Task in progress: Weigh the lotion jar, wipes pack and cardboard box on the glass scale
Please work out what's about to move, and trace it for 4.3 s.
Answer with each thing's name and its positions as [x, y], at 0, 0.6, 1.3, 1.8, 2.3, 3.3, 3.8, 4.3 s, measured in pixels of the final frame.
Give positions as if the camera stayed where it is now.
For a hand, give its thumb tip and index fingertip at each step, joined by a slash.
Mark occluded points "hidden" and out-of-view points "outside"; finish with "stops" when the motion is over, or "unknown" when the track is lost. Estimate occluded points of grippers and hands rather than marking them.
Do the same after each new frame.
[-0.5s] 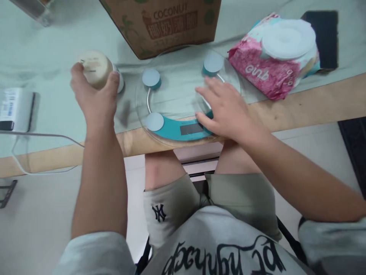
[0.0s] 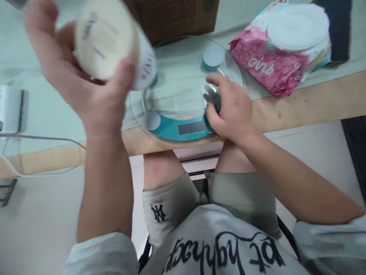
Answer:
cream Dove lotion jar: [114, 44] [189, 79] [119, 65] [97, 86] [97, 86] [97, 86] [97, 86] [78, 49]
pink wet wipes pack: [282, 47] [282, 47] [282, 47] [278, 48] [251, 58] [177, 87] [284, 53] [289, 49]
left hand: [131, 93]/[55, 18] [164, 99]/[159, 84] [146, 85]/[92, 41] unknown
right hand: [208, 107]/[203, 82] [213, 104]/[202, 94] [215, 101]/[203, 96] [266, 59]/[316, 2] unknown

